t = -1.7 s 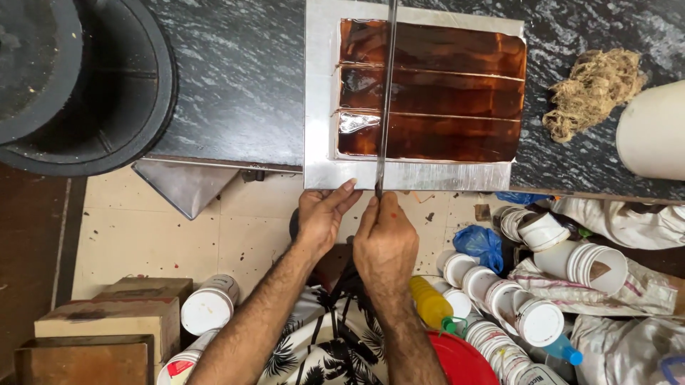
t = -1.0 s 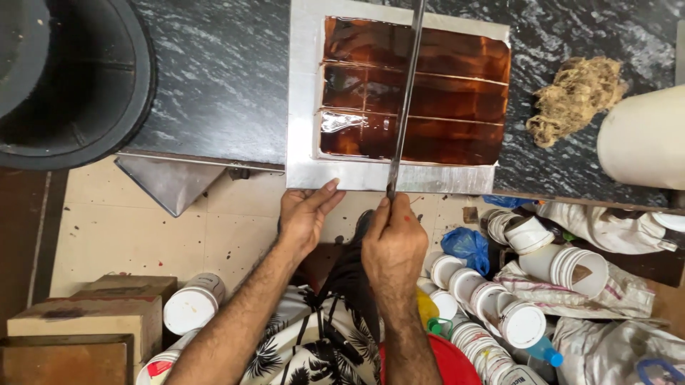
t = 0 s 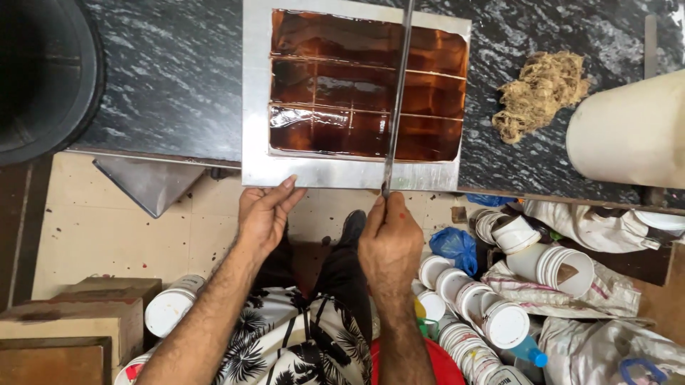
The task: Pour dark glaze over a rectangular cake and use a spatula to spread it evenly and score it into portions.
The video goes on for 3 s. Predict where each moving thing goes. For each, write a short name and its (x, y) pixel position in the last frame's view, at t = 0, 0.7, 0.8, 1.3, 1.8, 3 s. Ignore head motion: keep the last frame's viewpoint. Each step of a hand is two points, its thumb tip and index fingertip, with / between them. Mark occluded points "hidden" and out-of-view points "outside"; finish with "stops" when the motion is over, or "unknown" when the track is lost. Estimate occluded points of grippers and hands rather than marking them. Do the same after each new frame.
long cake knife: (397, 107) (444, 103) (440, 105) (441, 102) (436, 106) (427, 103)
left hand: (287, 184)/(287, 175) (282, 185)/(284, 175) (281, 185)/(283, 176) (352, 187)/(349, 183) (349, 188)/(348, 196) (346, 187)/(342, 191)
right hand: (380, 200)/(381, 210) (427, 199)/(429, 212) (427, 201)/(427, 212) (429, 196)/(428, 203) (424, 197)/(425, 208) (420, 199)/(424, 202)

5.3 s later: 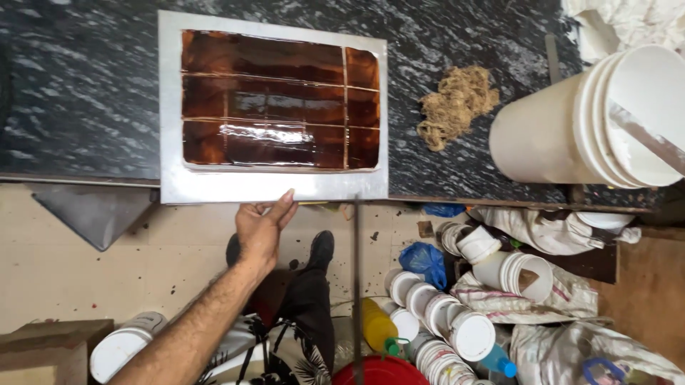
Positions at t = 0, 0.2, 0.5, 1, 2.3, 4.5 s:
long cake knife: hidden (388, 215) (335, 130) (330, 126) (324, 140) hidden
left hand: (289, 196)/(283, 192) (291, 199)/(288, 198) (292, 200)/(292, 201) (293, 204)/(293, 210) (291, 207)/(287, 209) (250, 194)/(250, 188)

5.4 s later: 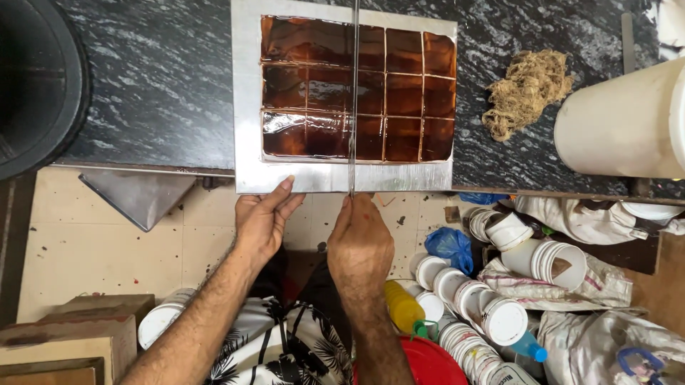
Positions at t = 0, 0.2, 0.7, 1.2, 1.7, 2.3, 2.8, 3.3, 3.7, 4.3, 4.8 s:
long cake knife: (354, 105) (351, 105) (347, 106) (348, 114) (347, 157) (325, 195) (332, 249) (319, 180) (304, 101) (303, 104) (292, 144)
left hand: (286, 184)/(284, 174) (286, 185)/(285, 175) (286, 187)/(283, 174) (284, 188)/(282, 176) (285, 191)/(280, 179) (274, 188)/(269, 179) (276, 178)/(270, 167) (279, 178)/(278, 168) (283, 187)/(281, 177) (283, 188)/(284, 181) (275, 192)/(269, 178)
right hand: (346, 201)/(350, 208) (345, 201)/(349, 206) (344, 201)/(348, 206) (346, 212)/(356, 214) (345, 253)/(354, 260) (319, 215)/(325, 224) (328, 325)/(329, 334) unknown

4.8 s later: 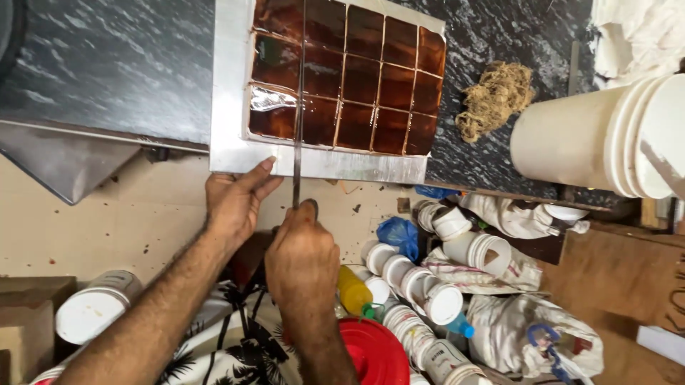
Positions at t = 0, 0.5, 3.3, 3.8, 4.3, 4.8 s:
long cake knife: (300, 118) (297, 175) (500, 139) (502, 128) (503, 116) (504, 102)
wad of brown fibre rag: (496, 98) (496, 98) (542, 207) (514, 112) (485, 114) (508, 169)
left hand: (268, 166)/(261, 151) (271, 167)/(265, 154) (533, 198)/(524, 180) (517, 98)/(491, 85) (486, 109)/(486, 98) (436, 247)/(426, 221)
right hand: (288, 210)/(295, 221) (286, 238)/(292, 249) (476, 222)/(481, 213) unknown

